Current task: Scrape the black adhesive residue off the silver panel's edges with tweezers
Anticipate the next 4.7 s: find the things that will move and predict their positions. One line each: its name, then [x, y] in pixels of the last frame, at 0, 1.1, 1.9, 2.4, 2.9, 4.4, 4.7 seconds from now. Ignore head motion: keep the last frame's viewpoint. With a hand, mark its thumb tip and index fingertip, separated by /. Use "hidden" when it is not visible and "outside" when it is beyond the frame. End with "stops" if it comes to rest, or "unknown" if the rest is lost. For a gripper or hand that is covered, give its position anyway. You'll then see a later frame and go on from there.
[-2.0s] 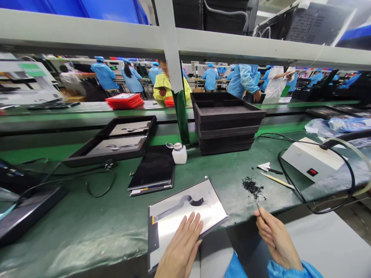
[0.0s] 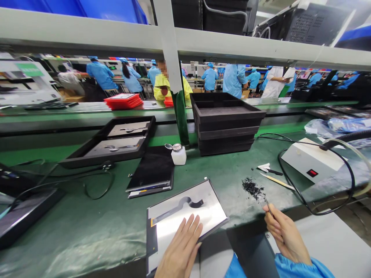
metal tweezers: [270, 208] [274, 205] [258, 222] [241, 215] [226, 236] stops
left hand: [194, 241]/[204, 225] [194, 241]/[204, 224] [194, 242]/[202, 230] [220, 224]/[221, 229] [225, 219]/[220, 223] [213, 237]/[214, 214] [207, 232]/[215, 216]
right hand: [269, 203]/[266, 213] [274, 201]/[269, 207] [262, 218]/[254, 233] [242, 219]/[240, 220] [225, 237]/[229, 252] [227, 236]/[224, 247] [229, 233]/[222, 246]

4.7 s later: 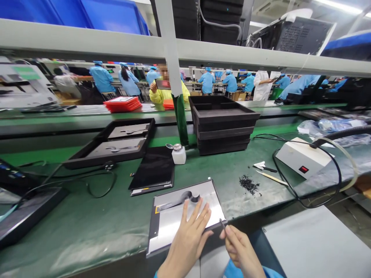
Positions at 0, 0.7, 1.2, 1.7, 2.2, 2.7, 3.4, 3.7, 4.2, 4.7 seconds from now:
metal tweezers: [224, 227] [226, 227] [228, 226] [233, 224] [237, 223] [241, 220] [245, 216] [247, 214] [252, 211] [254, 209]
right hand: [227, 225]/[221, 238] [229, 224]/[225, 238] [232, 223]/[227, 237] [235, 221]/[230, 235] [239, 218]/[234, 232] [244, 215]/[238, 229] [248, 212]/[242, 224] [250, 210]/[244, 223] [254, 207]/[248, 220] [256, 206]/[251, 217]

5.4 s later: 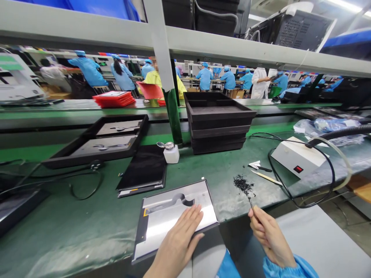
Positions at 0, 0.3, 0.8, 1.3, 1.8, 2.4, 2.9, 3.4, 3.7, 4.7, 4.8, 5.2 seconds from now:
metal tweezers: [252, 207] [253, 206] [255, 206] [241, 218] [226, 222] [220, 229] [222, 231] [222, 232] [223, 234] [227, 234] [226, 234] [240, 226]
left hand: [200, 232]/[206, 211] [200, 232]/[205, 211] [199, 232]/[205, 212] [204, 231]/[207, 214] [211, 219]/[215, 225] [212, 214]/[215, 220] [214, 219]/[219, 226] [211, 225]/[219, 208] [207, 229]/[219, 209] stops
right hand: [255, 205]/[248, 216] [256, 204]/[249, 215] [257, 204]/[252, 214] [243, 214]/[237, 229] [228, 223]/[229, 234] [222, 231]/[221, 241] [224, 232]/[223, 243] [225, 228]/[220, 243] [226, 229]/[222, 244] [227, 228]/[224, 243] [228, 228]/[225, 242] [242, 219]/[237, 233]

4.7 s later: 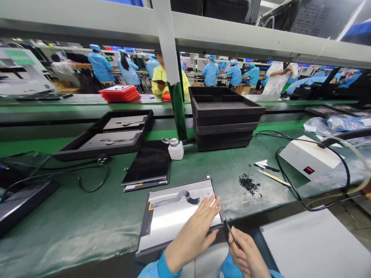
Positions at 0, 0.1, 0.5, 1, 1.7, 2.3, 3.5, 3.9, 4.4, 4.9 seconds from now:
metal tweezers: [231, 233] [231, 233] [246, 226] [241, 217] [254, 208] [263, 211] [229, 232] stops
left hand: [211, 227]/[224, 208] [210, 227]/[224, 208] [212, 227]/[224, 208] [237, 215]/[244, 208] [246, 192]/[245, 202] [245, 178]/[243, 180] [211, 226]/[217, 212] stops
right hand: [232, 228]/[229, 242] [233, 228]/[229, 242] [248, 219]/[242, 232] [245, 221]/[240, 230] [263, 213]/[253, 222] [269, 218]/[265, 226] [232, 243]/[228, 239] [232, 242]/[226, 239] [230, 241]/[225, 242] [226, 231]/[229, 250]

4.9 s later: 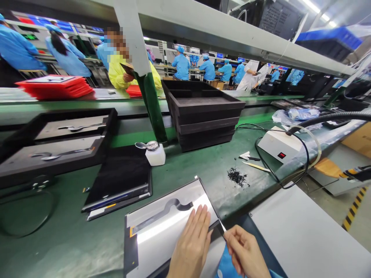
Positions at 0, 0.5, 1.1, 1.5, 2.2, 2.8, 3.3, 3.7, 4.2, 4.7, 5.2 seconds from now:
right hand: [223, 229]/[227, 246] [228, 230]/[228, 243] [228, 237]/[222, 238] [228, 237]/[222, 238] [228, 237]/[223, 241] [230, 229]/[224, 239] [226, 235]/[221, 237] [227, 236]/[221, 236] [225, 233]/[223, 243] [226, 228]/[224, 238] [226, 237]/[223, 241]

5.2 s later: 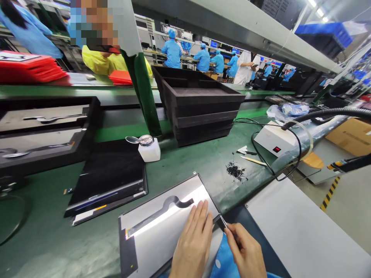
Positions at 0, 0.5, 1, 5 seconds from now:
silver display panel with ribbon cable: [169, 229] [168, 229] [169, 229] [171, 221]
left hand: [204, 228]/[212, 213] [204, 227]/[211, 212] [205, 228]/[211, 213] [205, 220]/[211, 202]
right hand: [226, 230]/[223, 234] [227, 231]/[223, 235] [226, 223]/[225, 236] [230, 219]/[232, 224]

